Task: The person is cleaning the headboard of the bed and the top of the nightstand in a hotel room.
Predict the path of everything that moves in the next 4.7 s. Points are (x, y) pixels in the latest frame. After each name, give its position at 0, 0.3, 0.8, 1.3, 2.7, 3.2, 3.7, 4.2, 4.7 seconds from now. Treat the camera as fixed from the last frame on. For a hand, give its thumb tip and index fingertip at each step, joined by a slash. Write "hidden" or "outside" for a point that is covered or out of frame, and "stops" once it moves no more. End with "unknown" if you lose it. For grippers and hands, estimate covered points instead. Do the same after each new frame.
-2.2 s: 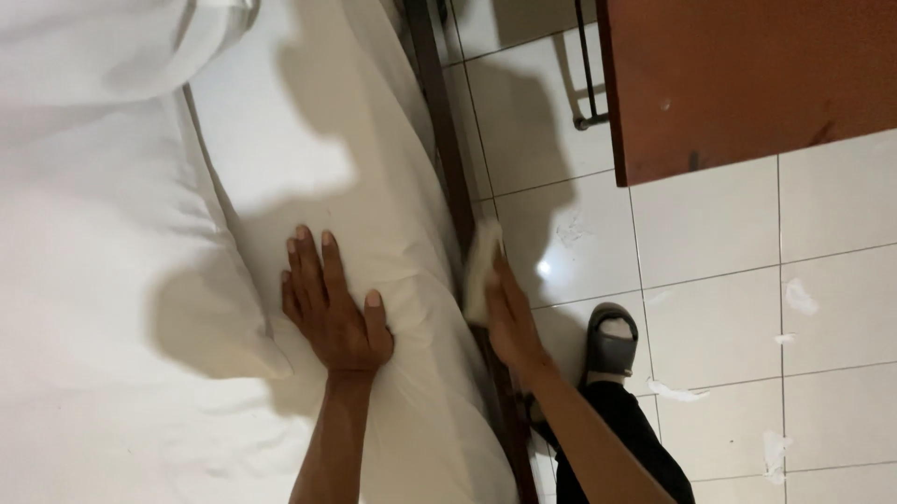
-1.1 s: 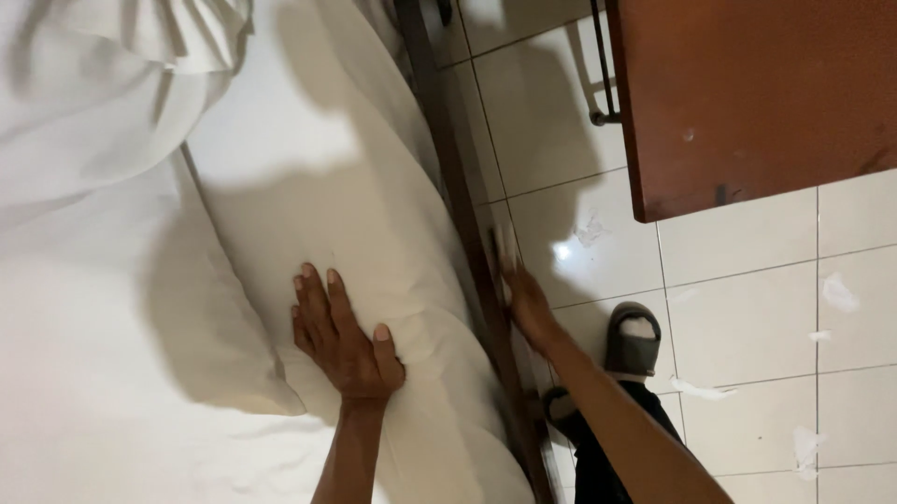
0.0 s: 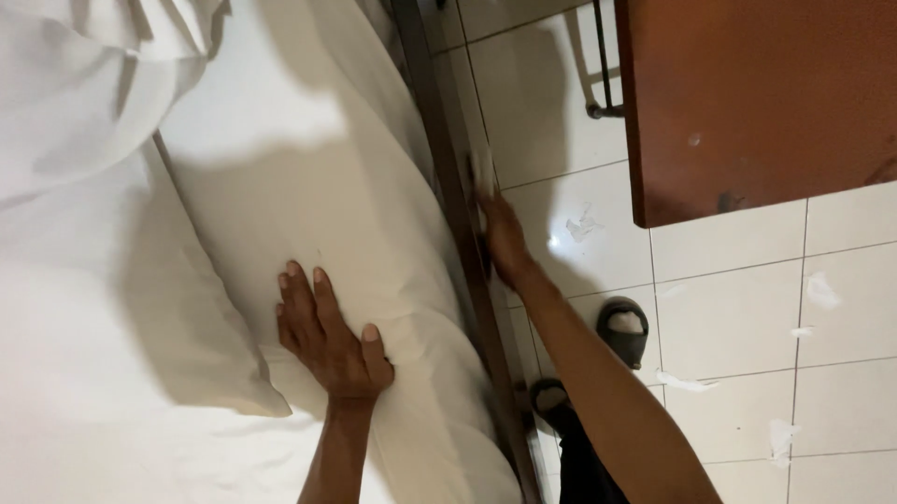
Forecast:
white cleaning cloth: (482, 175) (500, 255) (508, 287) (517, 318) (527, 297) (530, 312) (534, 298) (533, 325) (514, 333)
left hand: (362, 320)/(316, 271) (366, 320)/(319, 269) (367, 321)/(320, 270) (396, 313)/(339, 264) (417, 413)/(381, 367) (419, 413)/(382, 370) (423, 408)/(386, 364) stops
right hand: (484, 192)/(485, 191) (498, 264)/(493, 253) (508, 296)/(504, 285) (516, 335)/(515, 318) (526, 316)/(519, 297) (532, 316)/(519, 292) (534, 316)/(527, 298) (529, 337)/(535, 299) (519, 353)/(517, 307)

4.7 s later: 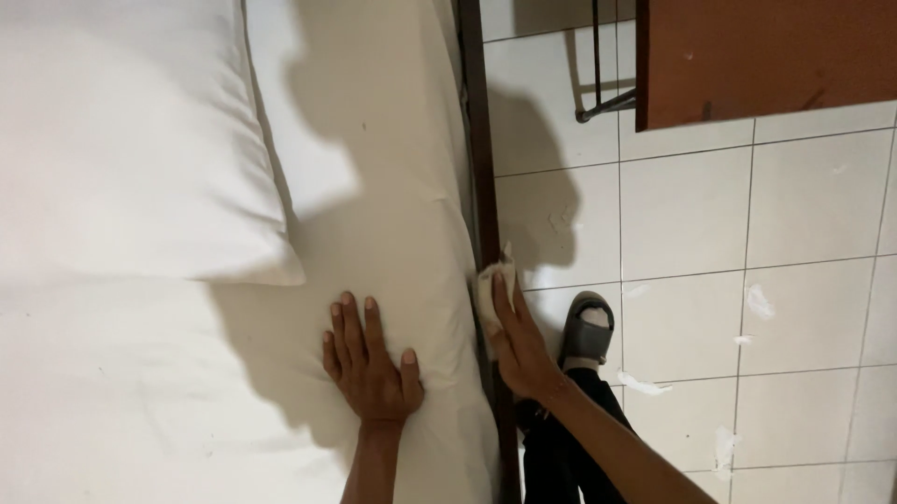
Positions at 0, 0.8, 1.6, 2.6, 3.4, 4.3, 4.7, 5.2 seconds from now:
white cleaning cloth: (492, 291) (486, 187) (489, 220) (486, 269) (490, 302) (493, 265) (500, 295) (496, 277)
left hand: (403, 343)/(366, 298) (403, 337)/(369, 291) (401, 330)/(365, 284) (393, 331)/(360, 285) (401, 324)/(367, 277) (407, 308)/(369, 262) (406, 305)/(369, 261) (401, 310)/(366, 264)
right hand: (494, 313)/(499, 263) (489, 235)/(495, 176) (483, 258)/(487, 200) (482, 306)/(493, 254) (492, 337)/(507, 295) (501, 274)/(512, 237) (508, 299)/(506, 298) (505, 282)/(499, 284)

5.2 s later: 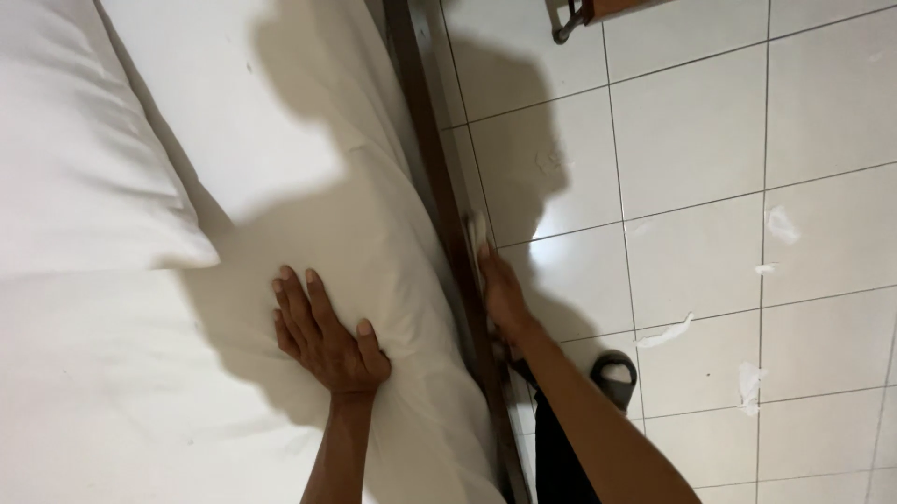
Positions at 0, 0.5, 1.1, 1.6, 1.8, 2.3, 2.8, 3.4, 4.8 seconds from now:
white cleaning cloth: (476, 238) (478, 226) (471, 200) (471, 182) (490, 258) (493, 279) (503, 299) (497, 264) (503, 268)
left hand: (355, 316)/(308, 271) (355, 318)/(308, 273) (356, 317)/(309, 273) (354, 313)/(305, 268) (357, 311)/(308, 266) (358, 306)/(310, 262) (360, 304)/(312, 260) (366, 313)/(317, 267) (424, 382)/(390, 340)
right hand: (483, 245)/(484, 241) (485, 237)/(478, 230) (484, 219)/(476, 218) (475, 198)/(466, 180) (491, 263)/(481, 254) (493, 287)/(492, 278) (501, 304)/(502, 294) (499, 277)/(494, 267) (510, 285)/(503, 274)

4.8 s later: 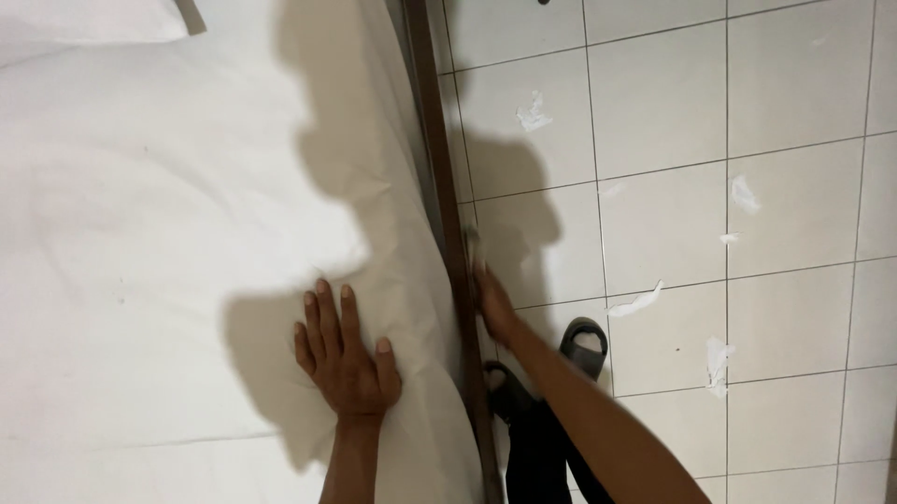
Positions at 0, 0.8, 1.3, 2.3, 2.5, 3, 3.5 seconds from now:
white cleaning cloth: (475, 252) (483, 249) (486, 245) (462, 239) (434, 113) (438, 133) (434, 129)
left hand: (377, 333)/(344, 288) (373, 313)/(339, 268) stops
right hand: (480, 266)/(475, 262) (487, 269)/(490, 268) (482, 261)/(477, 268) (467, 272)/(474, 215) (451, 190)/(435, 108) (434, 185)/(440, 123) (424, 171)/(427, 116)

